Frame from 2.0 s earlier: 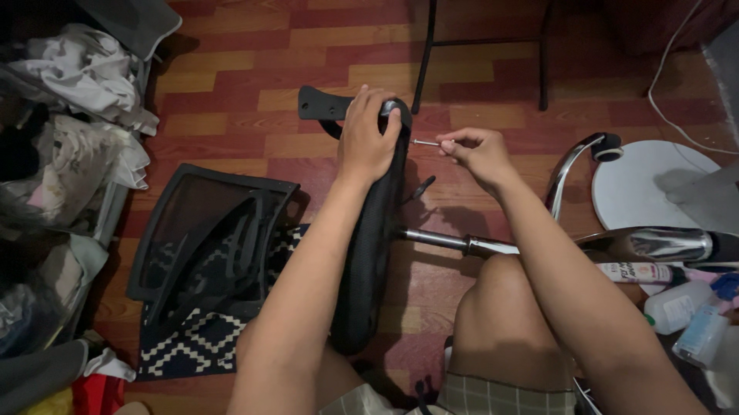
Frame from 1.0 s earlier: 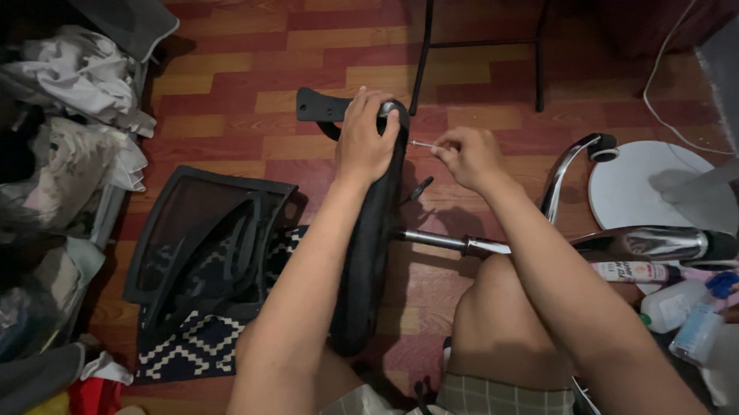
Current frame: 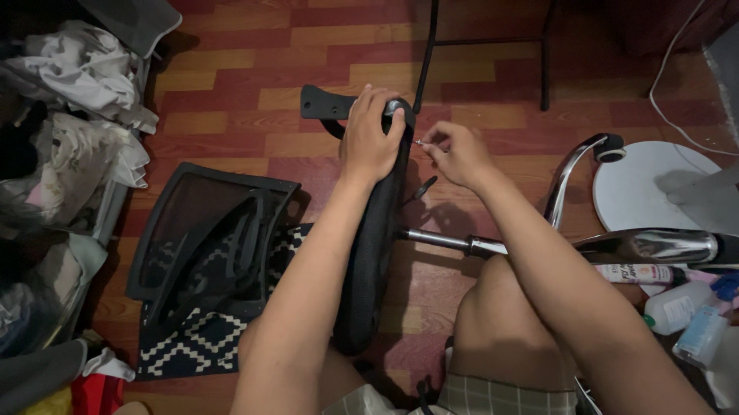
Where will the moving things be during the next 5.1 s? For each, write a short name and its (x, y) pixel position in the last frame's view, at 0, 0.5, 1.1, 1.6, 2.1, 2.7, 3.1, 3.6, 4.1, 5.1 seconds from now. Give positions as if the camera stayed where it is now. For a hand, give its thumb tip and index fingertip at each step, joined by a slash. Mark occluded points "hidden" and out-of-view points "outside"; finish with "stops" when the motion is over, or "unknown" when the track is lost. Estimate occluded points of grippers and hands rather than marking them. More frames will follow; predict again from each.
silver hex key: (432, 145) (435, 142) (435, 143) (473, 152) (545, 212) (629, 283) (627, 276) (625, 268) (623, 260) (548, 206)
black office chair with chrome base: (374, 231) (375, 230) (374, 229) (384, 233) (388, 192) (388, 192) (388, 192) (388, 192) (388, 192) (380, 222)
small metal bolt: (418, 142) (419, 142) (418, 143) (451, 143) (519, 202) (595, 267) hidden hidden hidden hidden
left hand: (400, 111)/(395, 94) (400, 111)/(394, 95) (400, 112)/(395, 95) (425, 124)/(423, 101) (549, 191)/(559, 175) (568, 233)/(574, 213) (544, 219)/(550, 199) (545, 217)/(544, 208) (544, 211)/(549, 200) (432, 156)/(445, 139)
right hand: (427, 148)/(429, 144) (432, 142)/(428, 137) (421, 142)/(423, 142) (466, 146)/(462, 151) (582, 205)/(569, 205) (608, 280)/(605, 279) (556, 270)/(551, 262) (562, 263)/(553, 256) (612, 255)/(601, 252) (555, 215)/(547, 210)

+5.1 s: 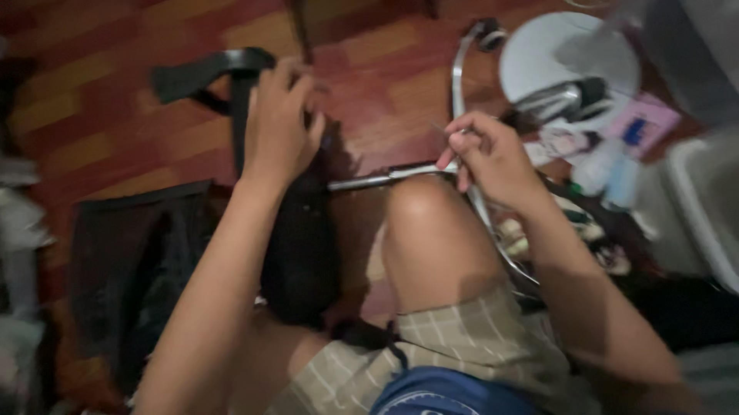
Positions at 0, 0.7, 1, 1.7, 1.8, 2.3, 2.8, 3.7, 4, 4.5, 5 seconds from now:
silver hex key: (448, 133) (337, 109) (336, 118) (333, 119) (334, 122) (331, 117) (335, 117) (335, 120) (336, 120) (341, 129) (335, 122)
black office chair with chrome base: (294, 198) (289, 199) (287, 189) (285, 188) (285, 188) (285, 192) stops
left hand: (315, 116)/(320, 93) (266, 59)/(260, 59) (256, 59)/(260, 64) (258, 63)/(263, 67) stops
right hand: (456, 139)/(450, 137) (350, 108)/(348, 113) (347, 117)/(346, 122) (343, 119)/(341, 123) (344, 120)/(342, 124) (340, 117)/(337, 121) (344, 124)/(344, 127) (340, 127)/(348, 127) (342, 127)/(349, 126) (355, 135)/(359, 138) (347, 129)/(348, 126)

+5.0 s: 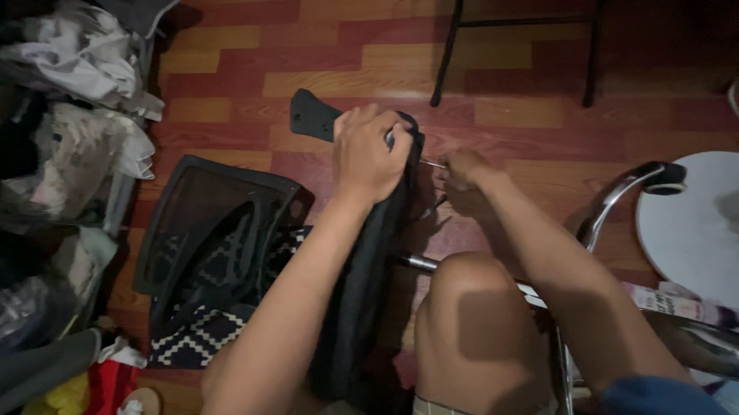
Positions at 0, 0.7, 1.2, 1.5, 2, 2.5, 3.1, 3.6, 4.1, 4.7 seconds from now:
black office chair with chrome base: (368, 254) (368, 250) (368, 250) (368, 252) (370, 251) (370, 252) (368, 233) (369, 221) (374, 227) (369, 249)
left hand: (401, 126)/(404, 128) (398, 123)/(401, 125) (398, 124)/(401, 125) (400, 124)/(402, 124) (400, 125)/(404, 126) (400, 125)/(403, 126) (418, 124)/(409, 122) (410, 114)/(409, 114) (408, 117)/(410, 127) (405, 127)/(409, 136)
right hand: (444, 175)/(447, 171) (448, 159)/(444, 180) (446, 155)/(444, 161) (452, 155)/(447, 159) (450, 155)/(448, 162) (447, 164)/(449, 170) (462, 191)/(462, 172) (467, 181)/(467, 177) (457, 181)/(462, 184) (431, 168)/(428, 171)

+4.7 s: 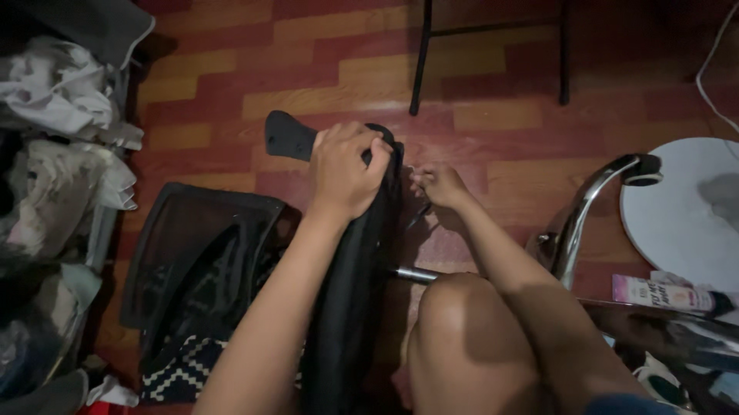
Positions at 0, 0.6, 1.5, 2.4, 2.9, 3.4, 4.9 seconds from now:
right hand: (416, 178)/(414, 181) (415, 179)/(413, 185) (414, 183)/(414, 187) (414, 181)/(409, 186) (413, 183)/(413, 190) (414, 182)/(413, 188) (414, 158)/(415, 160)

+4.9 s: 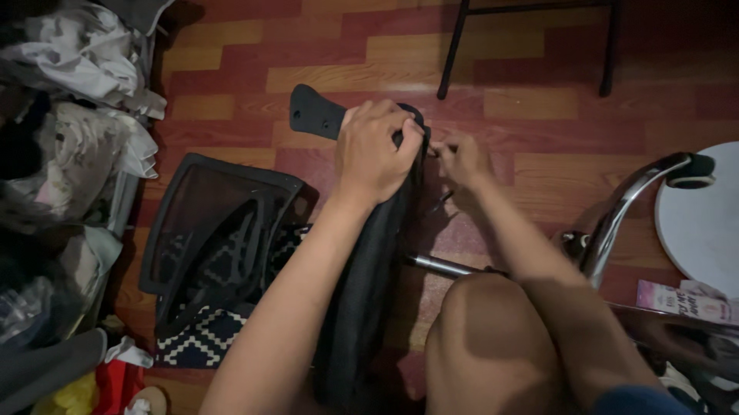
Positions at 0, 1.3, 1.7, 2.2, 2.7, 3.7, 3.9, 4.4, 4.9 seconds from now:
right hand: (437, 146)/(437, 148) (434, 145)/(434, 155) (431, 147)/(434, 145) (431, 158)/(426, 159) (439, 173)/(439, 176) (435, 159)/(434, 160) (435, 169)/(437, 178) (437, 170)/(439, 175) (437, 139)/(440, 131)

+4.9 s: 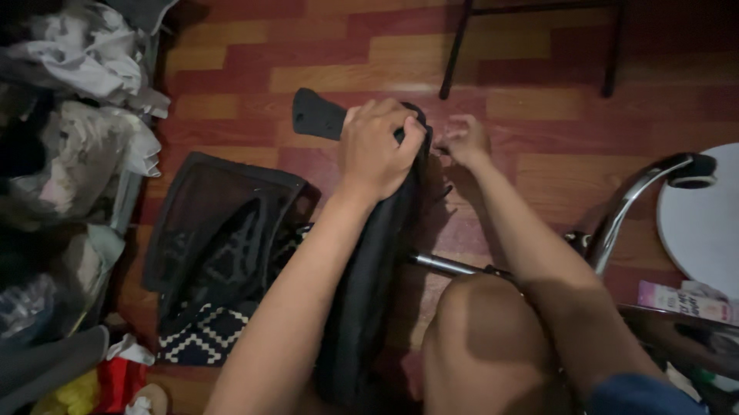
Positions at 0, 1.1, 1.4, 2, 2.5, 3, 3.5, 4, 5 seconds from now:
right hand: (441, 140)/(444, 131) (446, 162)/(439, 161) (445, 136)/(446, 130) (441, 175)/(443, 173) (442, 168)/(438, 167) (450, 134)/(453, 125) (441, 172)/(444, 166) (445, 163)/(444, 169) (445, 175)/(445, 163)

